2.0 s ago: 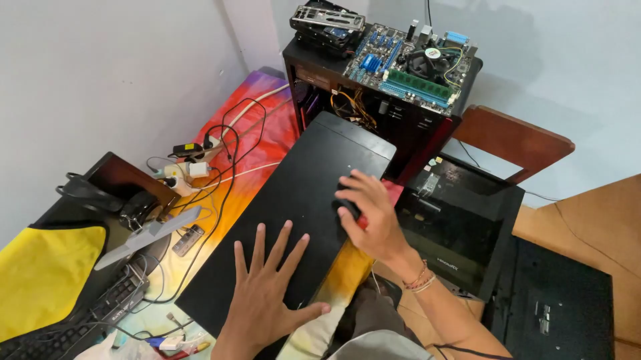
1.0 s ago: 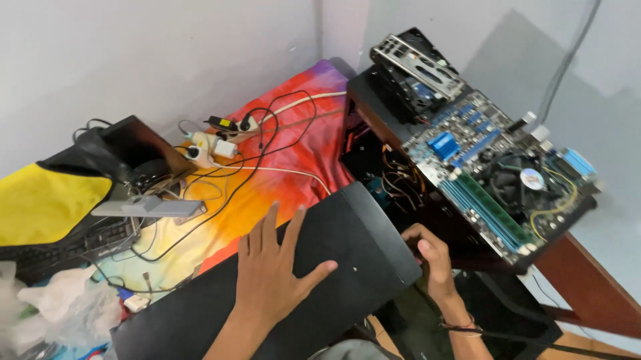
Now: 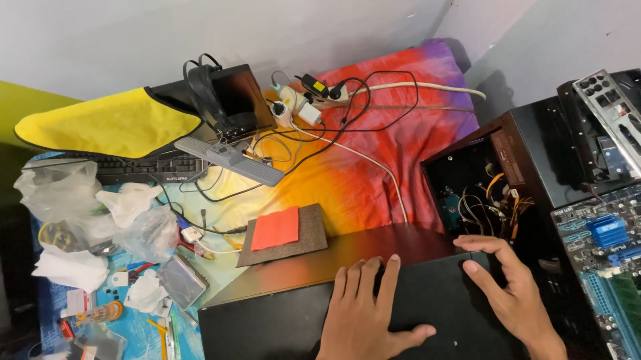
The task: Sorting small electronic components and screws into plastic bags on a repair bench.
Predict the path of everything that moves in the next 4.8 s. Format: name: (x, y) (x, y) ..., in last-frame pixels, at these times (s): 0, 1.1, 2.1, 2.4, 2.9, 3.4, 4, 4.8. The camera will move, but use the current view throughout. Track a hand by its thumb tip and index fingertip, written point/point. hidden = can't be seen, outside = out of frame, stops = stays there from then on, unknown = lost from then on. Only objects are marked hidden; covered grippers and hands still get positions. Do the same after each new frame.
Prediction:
black computer case: (335, 300) (357, 273) stops
dark gray and red sheets: (282, 234) (264, 233) (343, 199) (352, 168) (389, 131) stops
gray LED desk lamp: (229, 161) (229, 161) (229, 161) (229, 161) (229, 161) (232, 160) (236, 152) (235, 148)
left hand: (437, 327)/(394, 259) (244, 252)/(241, 234) (291, 187)/(303, 186) (325, 170)/(331, 162) (303, 181)/(305, 177) (246, 193)/(253, 194) (227, 200)/(232, 200) (235, 203)/(240, 203)
right hand: (470, 262)/(462, 247) (267, 236)/(270, 236) (333, 164)/(341, 161) (332, 153)/(347, 151) (320, 155)/(323, 149) (254, 184)/(268, 160) (250, 188)/(274, 172) (255, 184)/(269, 168)

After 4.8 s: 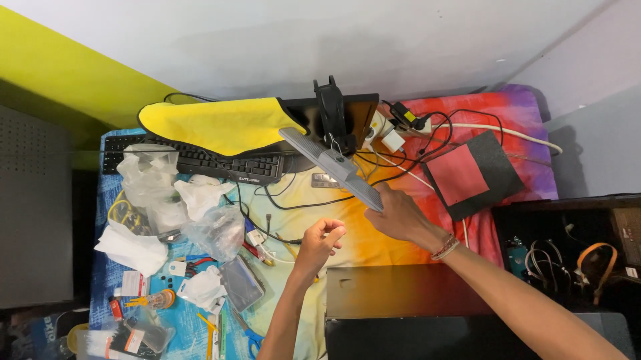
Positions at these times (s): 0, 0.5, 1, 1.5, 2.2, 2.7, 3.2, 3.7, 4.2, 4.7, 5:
dark gray and red sheets: (471, 176) (471, 176) (471, 176) (471, 176) (471, 176) (471, 176) (471, 176) (471, 176) (471, 176) (479, 182) (485, 177)
gray LED desk lamp: (334, 168) (332, 169) (329, 174) (330, 174) (350, 191) (389, 214) (407, 188) (445, 156) (507, 129) (506, 143) (498, 141)
left hand: (342, 228)/(342, 227) (337, 161)/(326, 154) (330, 151)/(335, 142) (336, 162)/(334, 150) (342, 187)/(345, 181) (362, 223)/(367, 219) (327, 222)/(330, 216) (347, 210)/(349, 207) (410, 179)/(407, 176) (466, 200)/(451, 191) (475, 187)/(453, 190)
right hand: (368, 214)/(376, 198) (368, 213)/(372, 201) (359, 214)/(370, 203) (366, 212)/(375, 209) (392, 236)/(386, 205) (447, 229)/(432, 207) (450, 215)/(458, 204) (479, 199)/(483, 197) (510, 185)/(521, 179) (524, 185)/(531, 185) (523, 179)/(525, 183)

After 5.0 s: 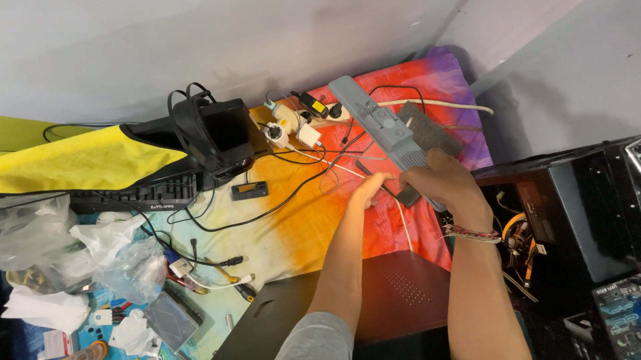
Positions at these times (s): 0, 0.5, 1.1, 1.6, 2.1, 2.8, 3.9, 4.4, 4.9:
dark gray and red sheets: (405, 162) (409, 164) (367, 211) (346, 207) (346, 212) (389, 166) (397, 170) stops
gray LED desk lamp: (389, 131) (399, 118) (408, 110) (403, 106) (407, 99) (402, 104) (344, 169) (256, 298) outside
left hand: (396, 175)/(381, 179) (405, 172)/(387, 175) (339, 196)/(322, 182) (334, 187)/(333, 170) (347, 197)/(344, 176) (354, 160)/(345, 160) (293, 207)/(295, 183) (216, 332)/(207, 313) outside
right hand: (404, 178)/(418, 177) (405, 169)/(429, 157) (405, 166)/(432, 151) (402, 163)/(428, 152) (408, 160)/(424, 156) (403, 162)/(421, 154) (403, 217)/(391, 199) (328, 296)/(324, 276) outside

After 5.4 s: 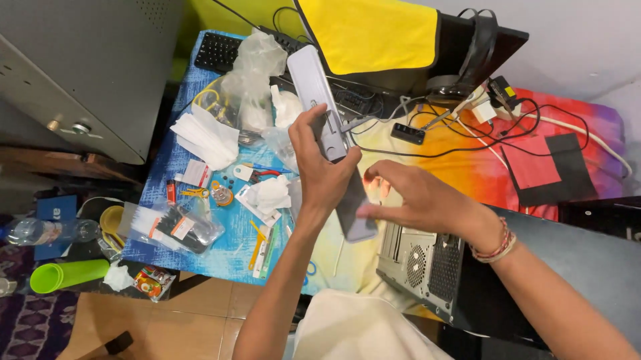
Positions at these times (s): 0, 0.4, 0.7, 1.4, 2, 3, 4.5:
gray LED desk lamp: (332, 145) (327, 164) (366, 136) (381, 131) (382, 130) (353, 162) (324, 153)
left hand: (355, 152)/(323, 104) (345, 171)/(326, 127) (392, 143)/(363, 108) (373, 215)/(368, 199) (373, 215)/(363, 197) (348, 268)/(343, 253) (342, 210)/(332, 191)
right hand: (361, 212)/(368, 180) (387, 171)/(384, 169) (368, 192)/(370, 156) (384, 169)/(403, 138) (390, 166)/(408, 137) (379, 198)/(397, 175) (336, 192)/(357, 171)

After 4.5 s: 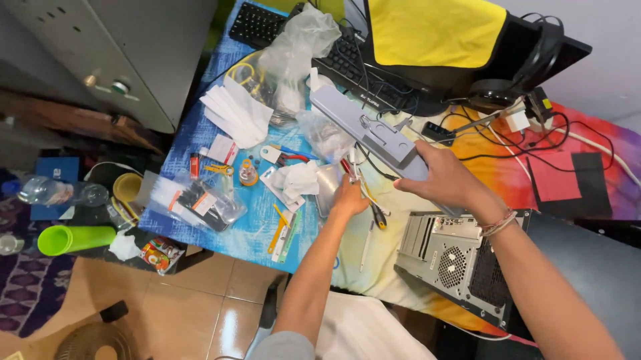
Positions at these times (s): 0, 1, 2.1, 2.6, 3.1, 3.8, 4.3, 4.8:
gray LED desk lamp: (381, 142) (389, 130) (389, 126) (392, 121) (391, 123) (390, 123) (389, 125) (384, 133)
small clear plastic bag: (349, 172) (359, 176) (350, 148) (352, 141) (355, 143) (347, 138) (334, 139) (329, 140)
left hand: (371, 201)/(360, 182) (344, 161)/(344, 167) (338, 160)/(339, 142) (343, 164)/(349, 145) (348, 156)/(348, 150) (346, 153)/(346, 146) (344, 153)/(342, 137) (329, 156)/(334, 145)
right hand: (392, 183)/(412, 164) (399, 170)/(420, 154) (404, 174)/(424, 157) (407, 171)/(425, 153) (406, 172)/(425, 153) (404, 173)/(426, 156) (404, 175)/(427, 157) (400, 178)/(425, 164)

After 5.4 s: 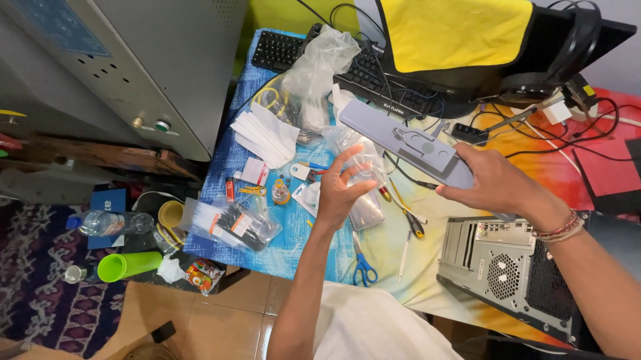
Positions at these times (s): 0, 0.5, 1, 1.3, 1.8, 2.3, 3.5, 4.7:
gray LED desk lamp: (416, 149) (416, 152) (415, 154) (415, 153) (416, 152) (417, 156) (408, 150) (407, 166)
left hand: (373, 180)/(361, 148) (379, 180)/(363, 146) (382, 178)/(358, 141) (379, 183)/(357, 140) (369, 163)/(370, 161) (362, 158)/(363, 166) (361, 171)/(361, 168) (394, 162)/(380, 162)
right hand: (440, 191)/(453, 171) (438, 193)/(457, 173) (437, 193)/(454, 175) (436, 192)/(459, 174) (437, 191)/(460, 173) (435, 191)/(455, 178) (424, 179)/(441, 187) (428, 163)/(438, 147)

